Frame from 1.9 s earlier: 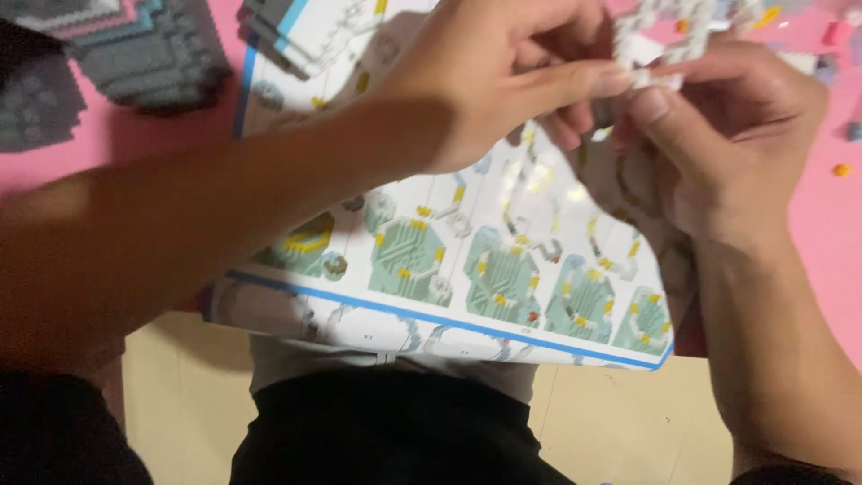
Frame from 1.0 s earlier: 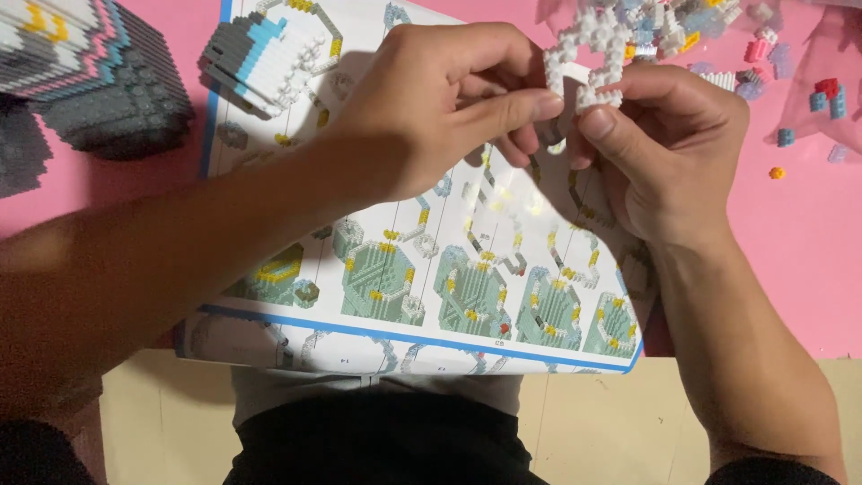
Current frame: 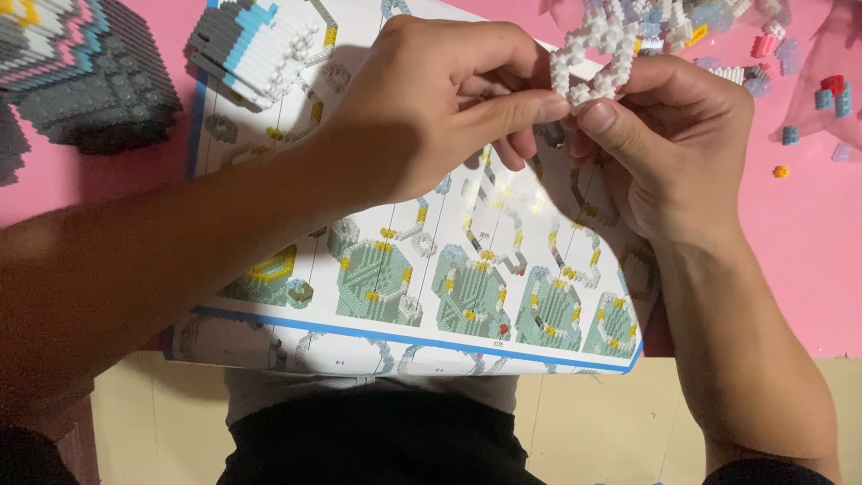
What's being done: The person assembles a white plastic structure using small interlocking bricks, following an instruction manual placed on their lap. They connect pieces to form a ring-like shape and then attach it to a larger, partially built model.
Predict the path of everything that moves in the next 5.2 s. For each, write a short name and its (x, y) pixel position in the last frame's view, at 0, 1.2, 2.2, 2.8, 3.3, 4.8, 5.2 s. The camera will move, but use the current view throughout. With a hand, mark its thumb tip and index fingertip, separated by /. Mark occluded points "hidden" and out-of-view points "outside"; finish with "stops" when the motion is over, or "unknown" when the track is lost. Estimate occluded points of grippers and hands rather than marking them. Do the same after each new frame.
white brick ring: (594, 57) (590, 66) (588, 63) (587, 62) (583, 64) (574, 71) (573, 63)
left hand: (567, 108)/(547, 115) (565, 121)/(536, 127) (560, 114)/(545, 119) (561, 114)/(541, 120) (559, 114)/(541, 120) (561, 115)/(521, 136) (550, 117)/(532, 126)
right hand: (585, 109)/(597, 92) (580, 109)/(594, 94) (576, 113)/(637, 75) (575, 110)/(637, 76) (569, 110)/(634, 77) (563, 126)/(592, 97) (564, 114)/(584, 98)

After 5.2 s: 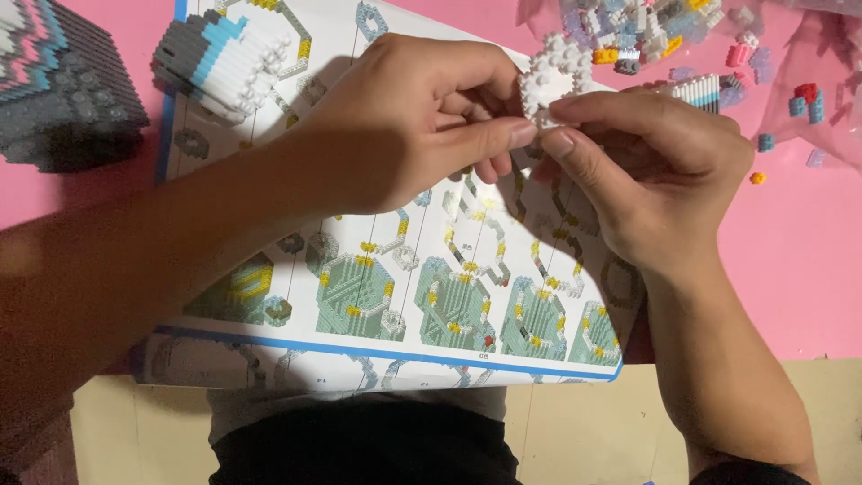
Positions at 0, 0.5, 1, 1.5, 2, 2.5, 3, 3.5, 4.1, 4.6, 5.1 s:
white brick ring: (555, 81) (554, 90) (556, 85) (555, 83) (552, 83) (550, 87) (551, 84) (562, 89) (560, 103) (559, 108) (551, 80)
left hand: (532, 136)/(515, 144) (527, 147)/(501, 154) (531, 146)/(512, 151) (529, 147)/(510, 152) (528, 141)/(506, 148) (527, 147)/(508, 155) (535, 134)/(517, 139) (539, 149)/(521, 141) (537, 161)/(522, 153) (536, 159)/(513, 151) (534, 115)/(506, 134)
right hand: (547, 130)/(567, 114) (537, 140)/(551, 126) (552, 140)/(563, 126) (551, 134)/(563, 123) (546, 133)/(560, 121) (540, 135)/(553, 126) (539, 163)/(618, 84) (560, 151)/(563, 142) (563, 160)/(561, 125) (555, 154)/(557, 140) (578, 104)/(544, 148)

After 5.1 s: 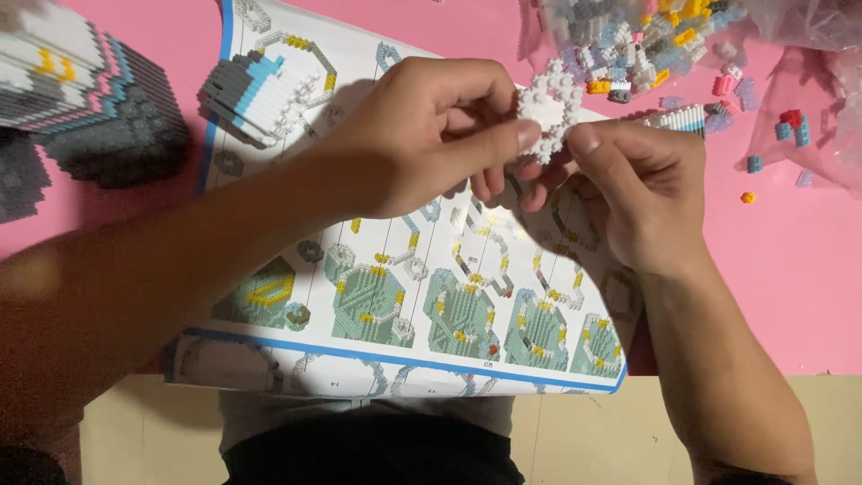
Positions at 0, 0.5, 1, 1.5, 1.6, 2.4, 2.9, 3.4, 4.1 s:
white brick ring: (548, 110) (543, 111) (546, 105) (548, 110) (546, 111) (546, 135) (551, 132) (550, 128) (542, 117)
left hand: (533, 142)/(508, 158) (530, 144)/(498, 154) (534, 126)/(512, 153) (529, 124)/(513, 153) (534, 156)/(513, 160) (523, 167)/(503, 187) (513, 164)/(492, 211) (520, 150)/(487, 211) (522, 150)/(495, 153)
right hand: (573, 131)/(544, 170) (559, 147)/(540, 161) (557, 159)/(558, 148) (549, 144)/(557, 165) (547, 149)/(553, 163) (556, 153)/(561, 168) (572, 149)/(574, 149) (574, 158)/(562, 140) (557, 143)/(556, 149)

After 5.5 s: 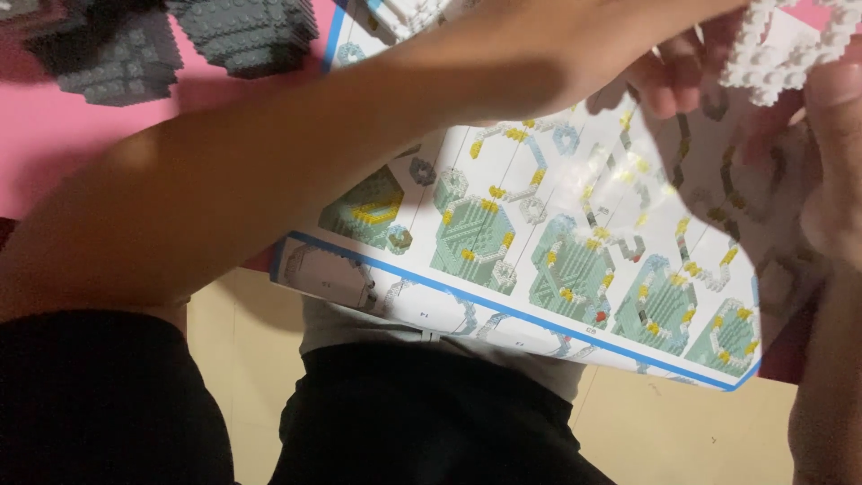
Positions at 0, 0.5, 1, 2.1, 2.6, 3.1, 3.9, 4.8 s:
white brick ring: (788, 40) (768, 41) (776, 48) (745, 68) (752, 67) (664, 78) (690, 7) outside
gray, blue and white brick tube: (404, 13) (404, 13) (404, 13) (404, 13) (404, 13) (404, 13) (404, 13) outside
left hand: outside/(702, 100) (765, 30)/(702, 100) (755, 41)/(697, 103) (679, 23)/(674, 99) (782, 65)/(799, 52) (353, 307)/(367, 284) (347, 293)/(366, 266) (488, 42)/outside

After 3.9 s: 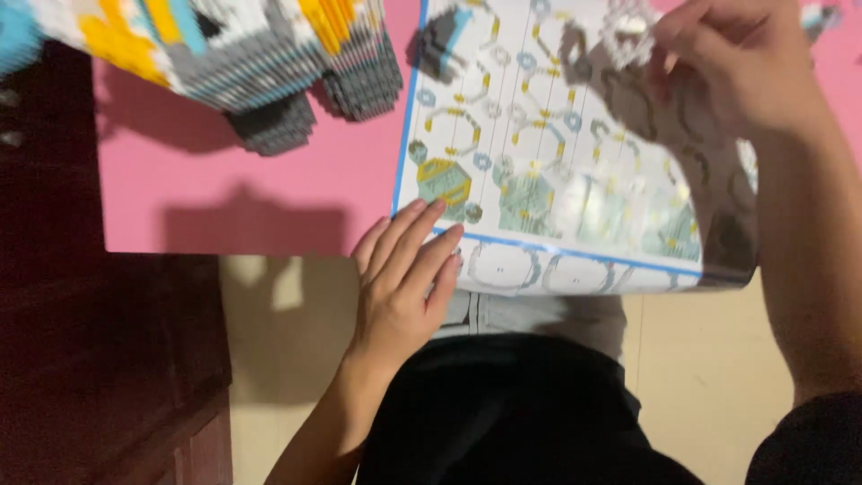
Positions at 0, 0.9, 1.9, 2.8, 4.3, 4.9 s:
white brick ring: (628, 32) outside outside (683, 24) outside outside
gray, blue and white brick tube: (450, 40) (498, 33) (648, 31) (594, 56) hidden (560, 47)
gray, blue and white brick tube: (819, 20) (819, 20) hidden hidden outside (845, 65)
left hand: (453, 251)/(463, 228) (522, 69)/(503, 16) (639, 76)/outside (615, 16)/(570, 63) unknown
right hand: (659, 28)/(665, 44) outside outside (731, 7)/(720, 33) outside outside

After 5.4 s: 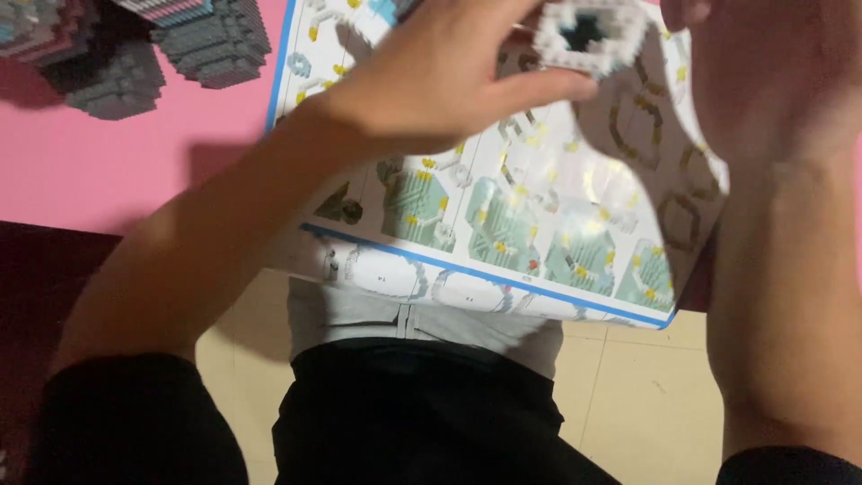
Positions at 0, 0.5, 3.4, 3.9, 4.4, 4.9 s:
white brick ring: outside outside outside outside (632, 17) (624, 22)
gray, blue and white brick tube: (589, 35) (521, 28) hidden hidden outside outside
left hand: (590, 90)/(581, 17) (506, 72)/outside unknown

